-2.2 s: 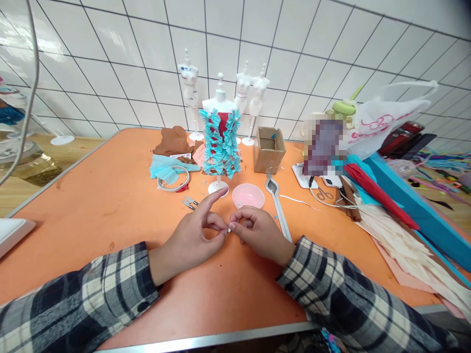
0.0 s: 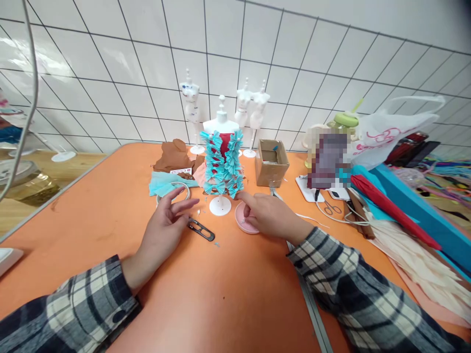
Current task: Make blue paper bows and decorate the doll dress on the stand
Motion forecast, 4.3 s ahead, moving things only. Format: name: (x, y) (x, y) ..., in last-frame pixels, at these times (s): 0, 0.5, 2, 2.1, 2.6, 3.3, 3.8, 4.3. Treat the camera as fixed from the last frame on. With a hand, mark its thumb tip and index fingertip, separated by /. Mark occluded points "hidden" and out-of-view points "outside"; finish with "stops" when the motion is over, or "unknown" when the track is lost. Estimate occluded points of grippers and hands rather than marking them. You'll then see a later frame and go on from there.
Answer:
left hand: (192, 214)/(185, 189) (191, 214)/(184, 187) (220, 242)/(213, 215) (222, 244)/(214, 217) (224, 248)/(215, 220) (221, 241)/(211, 216) (223, 243)/(213, 217) (224, 244)/(212, 216)
right hand: (249, 217)/(237, 200) (248, 217)/(237, 199) (236, 244)/(239, 238) (235, 244)/(238, 238) (229, 248)/(230, 234) (235, 247)/(226, 233) (231, 249)/(221, 245) (230, 246)/(222, 246)

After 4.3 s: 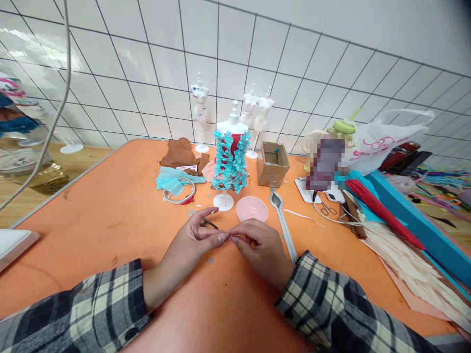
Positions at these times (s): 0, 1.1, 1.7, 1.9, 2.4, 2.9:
left hand: (229, 234)/(217, 210) (230, 236)/(220, 211) (230, 238)/(223, 215) (231, 240)/(224, 216) (232, 241)/(225, 217) (229, 237)/(221, 214)

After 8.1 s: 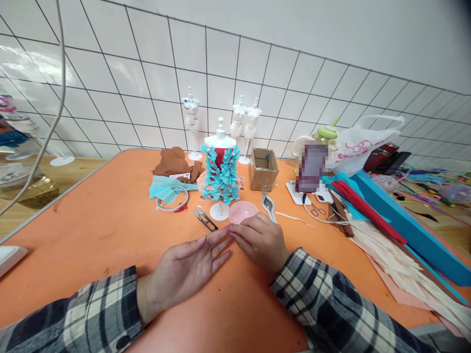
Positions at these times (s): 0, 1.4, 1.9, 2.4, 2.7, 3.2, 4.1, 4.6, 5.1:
left hand: (207, 236)/(234, 230) (203, 267)/(215, 255) (199, 250)/(199, 253) (191, 246)/(193, 247) (191, 241)/(196, 245) (232, 238)/(220, 233) (220, 230)/(224, 222) (219, 226)/(224, 218) (218, 225)/(223, 219)
right hand: (234, 234)/(229, 232) (270, 161)/(268, 159) (270, 159)/(264, 157) (262, 221)/(255, 221) (268, 243)/(264, 241) (245, 242)/(243, 238) (269, 176)/(268, 178) (278, 165)/(273, 161) (304, 207)/(302, 218)

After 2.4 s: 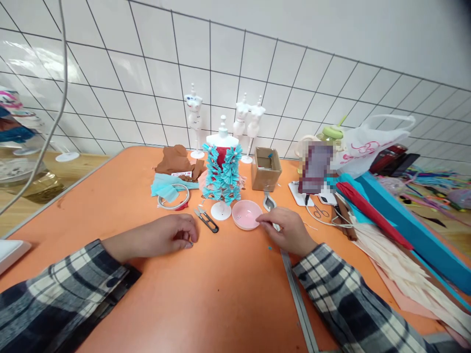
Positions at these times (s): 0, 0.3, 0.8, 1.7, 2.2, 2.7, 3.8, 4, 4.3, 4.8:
long thin white tape strip: (313, 227) (313, 227) (313, 227) (313, 227) (313, 227) (291, 219) (232, 246) (242, 247) (239, 242) (237, 253)
left hand: (191, 245)/(193, 246) (191, 240)/(196, 244) (232, 238)/(221, 233) (220, 230)/(225, 221) (219, 225)/(225, 218) (218, 224)/(223, 218) (232, 254)/(235, 231) (232, 248)/(234, 248) (228, 244)/(229, 246) (235, 256)/(235, 250)
right hand: (263, 222)/(256, 222) (269, 244)/(264, 242) (245, 243)/(243, 238) (272, 176)/(270, 178) (281, 165)/(276, 160) (306, 209)/(304, 219) (253, 245)/(252, 235) (245, 247)/(243, 238) (252, 238)/(249, 239) (243, 250)/(240, 253)

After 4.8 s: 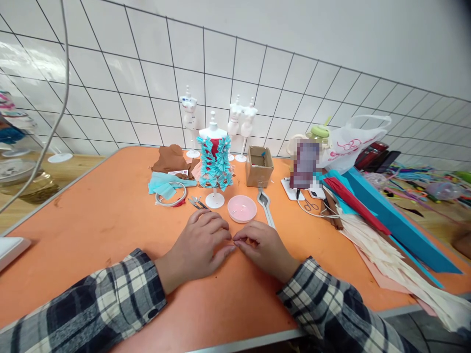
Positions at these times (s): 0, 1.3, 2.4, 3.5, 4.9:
long thin white tape strip: (233, 241) hidden (270, 213) (282, 216) (282, 216)
small white piece of tape: hidden (242, 227) hidden hidden (226, 230)
left hand: (231, 245)/(231, 241) (243, 264)/(244, 221) (237, 258)/(247, 222) (225, 223)/(231, 225) (227, 229)/(232, 235)
right hand: (238, 240)/(236, 243) (246, 227)/(261, 195) (268, 213)/(275, 185) (245, 229)/(230, 220) (242, 236)/(224, 229)

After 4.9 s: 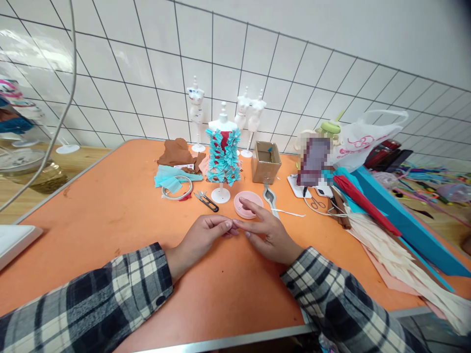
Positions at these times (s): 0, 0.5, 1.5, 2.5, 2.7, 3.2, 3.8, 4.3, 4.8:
small white piece of tape: (233, 225) (231, 225) (239, 223) (225, 212) (228, 216) (230, 214) (228, 218) (230, 221) (232, 227)
left hand: (234, 223)/(238, 230) (233, 224)/(236, 233) (235, 226)/(241, 230) (222, 219)/(229, 219) (224, 219)/(231, 220) (228, 219)/(232, 222) (227, 222)/(233, 228) (229, 224)/(229, 234) (229, 230)/(231, 235)
right hand: (249, 231)/(231, 224) (250, 234)/(230, 226) (243, 223)/(241, 224) (230, 216)/(226, 216) (232, 218)/(227, 218) (236, 219)/(228, 217) (236, 220)/(229, 217) (235, 224)/(232, 224) (237, 229)/(235, 229)

